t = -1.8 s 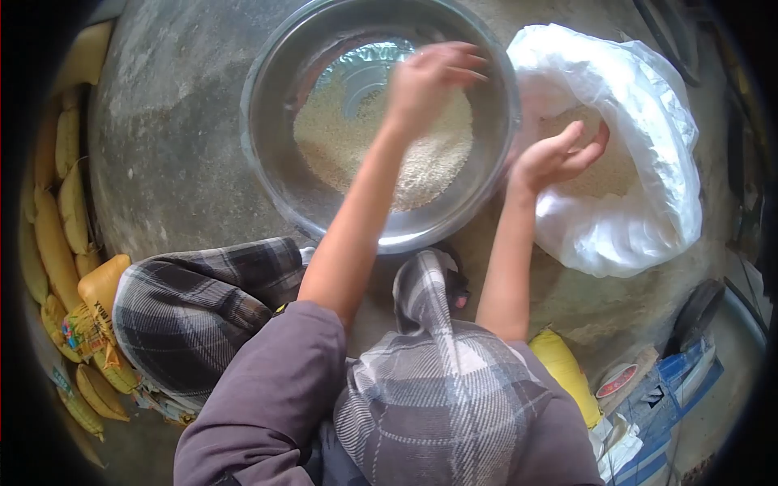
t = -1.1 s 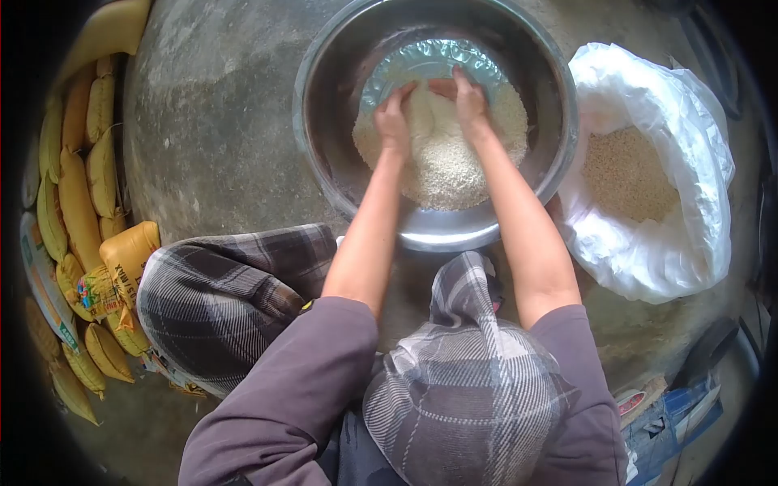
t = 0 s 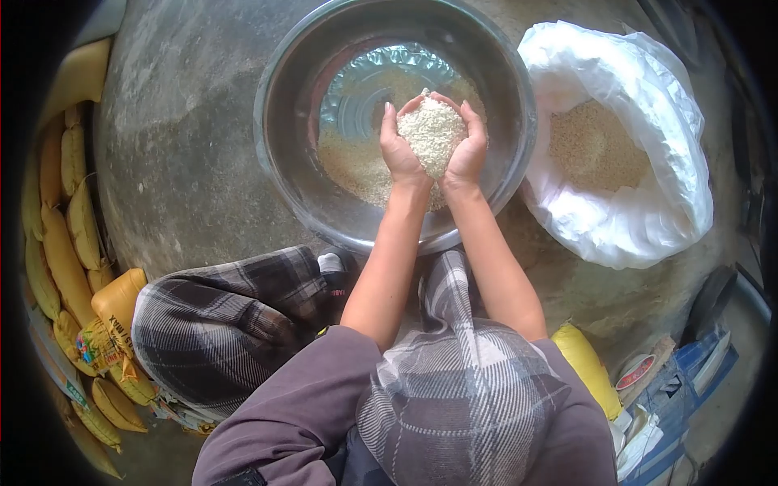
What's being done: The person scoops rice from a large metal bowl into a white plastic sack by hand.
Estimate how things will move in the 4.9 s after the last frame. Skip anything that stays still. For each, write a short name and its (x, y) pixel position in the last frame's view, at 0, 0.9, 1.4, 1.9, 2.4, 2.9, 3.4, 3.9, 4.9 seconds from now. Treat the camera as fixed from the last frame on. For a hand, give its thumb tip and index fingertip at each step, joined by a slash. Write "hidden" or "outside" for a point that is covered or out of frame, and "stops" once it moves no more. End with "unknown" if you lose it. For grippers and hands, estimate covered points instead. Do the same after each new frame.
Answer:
white rice: (432, 134) (448, 135) (411, 157) (411, 157) (419, 156) (408, 161) (414, 134) (421, 117) (574, 121)
left hand: (386, 108)/(416, 97) (401, 103)/(433, 95) (614, 107)/(616, 113) (360, 71)/(366, 65) (413, 95)/(423, 93) (314, 131)/(326, 127) (374, 96)/(402, 89) (369, 93)/(401, 80) (558, 88)/(573, 103)
right hand: (469, 106)/(438, 96) (490, 108)/(457, 95) (650, 160)/(637, 144) (503, 86)/(494, 76) (435, 75)/(435, 90) (458, 78)/(444, 85) (440, 87)/(416, 88) (458, 85)/(423, 76) (599, 119)/(582, 102)

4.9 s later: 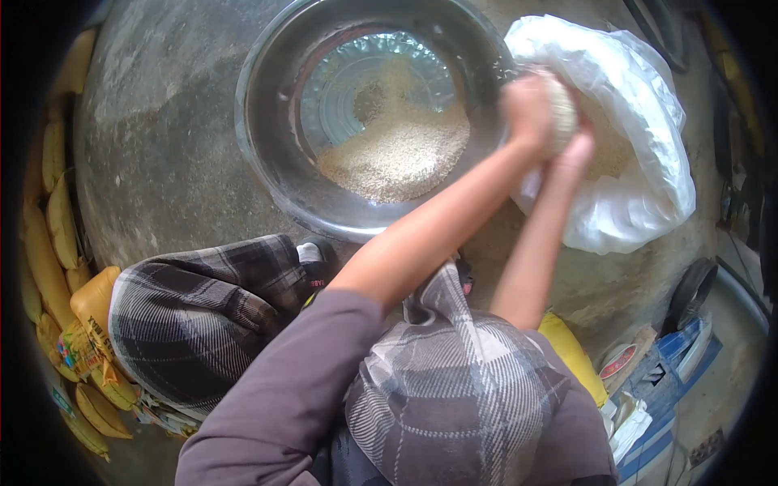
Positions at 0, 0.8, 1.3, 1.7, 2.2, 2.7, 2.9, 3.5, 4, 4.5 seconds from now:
white rice: (557, 112) (402, 151) (407, 147) (405, 139) (409, 111) (415, 120) (432, 116) (391, 155) (404, 159) (408, 139)
left hand: (543, 78)/(558, 93) (332, 78)/(341, 79) (386, 94)/(390, 99) (377, 105)/(394, 102) (361, 87)/(397, 76) (371, 93)/(407, 84) (389, 86)/(427, 79) (537, 93)/(544, 91) (324, 139)/(336, 139) (377, 127)/(399, 115)
right hand: (581, 110)/(565, 93) (415, 28)/(404, 36) (401, 68)/(392, 79) (419, 93)/(405, 101) (443, 81)/(413, 77) (451, 92)/(422, 86) (473, 89)/(445, 80) (596, 123)/(610, 127) (434, 97)/(434, 108) (436, 122)/(423, 120)

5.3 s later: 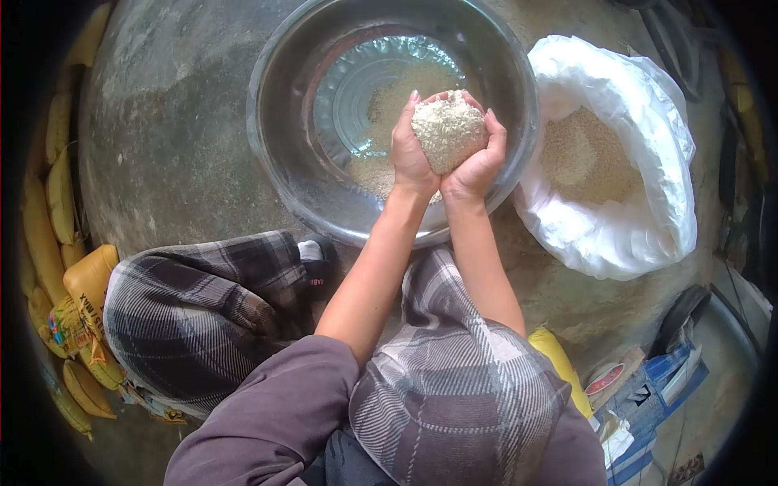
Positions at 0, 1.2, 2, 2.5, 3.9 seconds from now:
white rice: (447, 130) (439, 160) (428, 123) (428, 113) (426, 160)
left hand: (410, 97)/(440, 96) (447, 67)/(459, 63) (407, 93)/(419, 84) (393, 88)/(424, 75) (593, 161)/(595, 144)
right hand: (495, 116)/(466, 96) (586, 146)/(588, 136) (457, 84)/(438, 88) (462, 90)/(439, 82) (625, 157)/(625, 155)

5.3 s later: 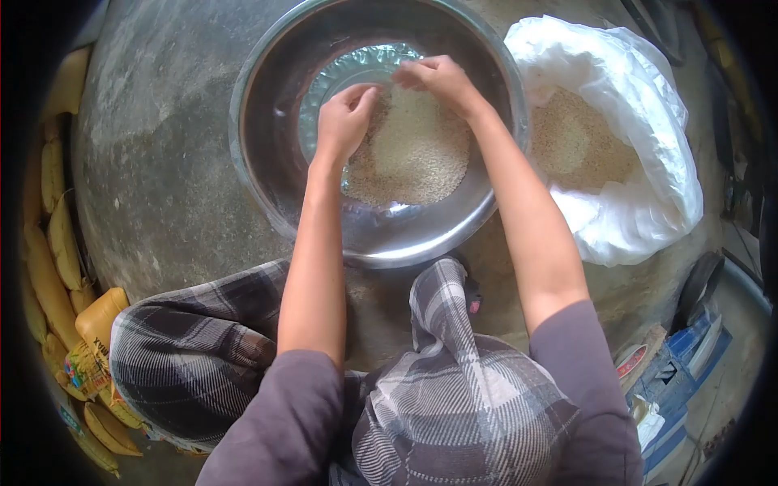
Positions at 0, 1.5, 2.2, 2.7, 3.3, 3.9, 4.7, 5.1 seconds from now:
white rice: (411, 152) (423, 133) (423, 160) (423, 160) (416, 172) (419, 183) (422, 137) (529, 122)
left hand: (377, 98)/(380, 96) (387, 102)/(411, 100) (593, 99)/(598, 113) (377, 69)/(381, 62) (378, 136)/(383, 140) (377, 162)/(391, 159) (378, 111)/(398, 113) (494, 77)/(515, 93)
right hand: (406, 75)/(414, 80) (465, 106)/(440, 104) (641, 143)/(632, 125) (486, 76)/(482, 94) (409, 107)/(414, 123) (435, 138)/(423, 145) (462, 112)/(437, 108) (561, 112)/(542, 95)

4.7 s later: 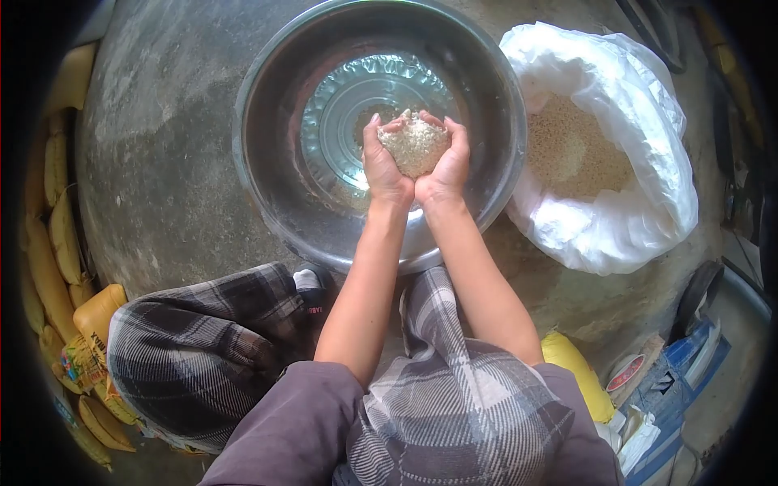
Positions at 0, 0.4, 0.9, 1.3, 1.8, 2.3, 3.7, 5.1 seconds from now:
white rice: (413, 145) (517, 130) (404, 164) (404, 164) (407, 183) (414, 193) (429, 213) (422, 202)
left hand: (371, 118)/(391, 121) (483, 85)/(505, 100) (528, 94)/(539, 90) (370, 122)/(380, 113) (372, 150)/(378, 165) (392, 191)/(396, 206) (407, 194)/(427, 187) (505, 87)/(524, 76)
right hand: (453, 120)/(429, 116) (553, 120)/(533, 102) (601, 116)/(605, 110) (415, 71)/(404, 81) (391, 116)/(396, 136) (385, 151)/(400, 172) (445, 194)/(436, 200) (580, 150)/(585, 144)

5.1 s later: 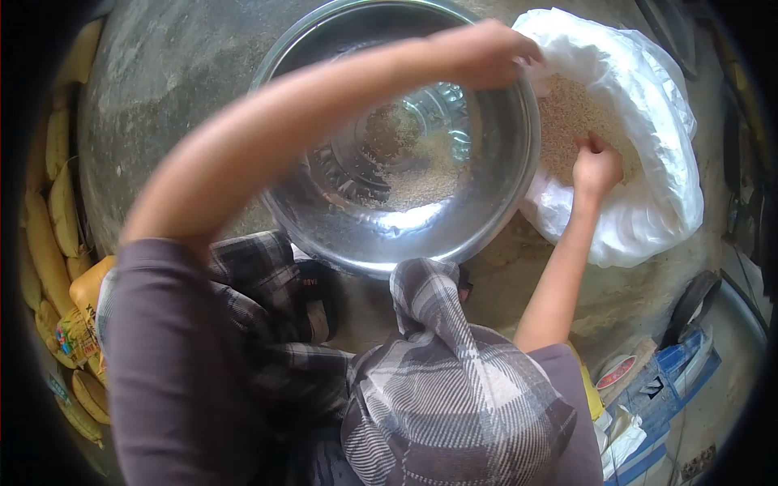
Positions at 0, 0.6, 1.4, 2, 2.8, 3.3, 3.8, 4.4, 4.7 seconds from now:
large metal bowl: (394, 134) (391, 135) (257, 24) (377, 43) (668, 119) hidden hidden (684, 45) (671, 32)
white plastic sack: (608, 137) (608, 137) (608, 137) (608, 137) (629, 160) (679, 201) (675, 192) (694, 194) (718, 224)
white rice: (423, 176) (423, 176) (414, 80) (473, 143) (677, 173) hidden (753, 247) (719, 168) (762, 212)
left hand: (517, 66)/(536, 57) (272, 113)/(267, 114) unknown
right hand: (589, 138)/(594, 133) (537, 143)/(534, 178) (493, 56)/(490, 85) (508, 181)/(516, 164) (510, 178)/(528, 158) (617, 164)/(633, 149) (584, 137)/(604, 128) (580, 204)/(584, 183) (680, 276)/(673, 258)

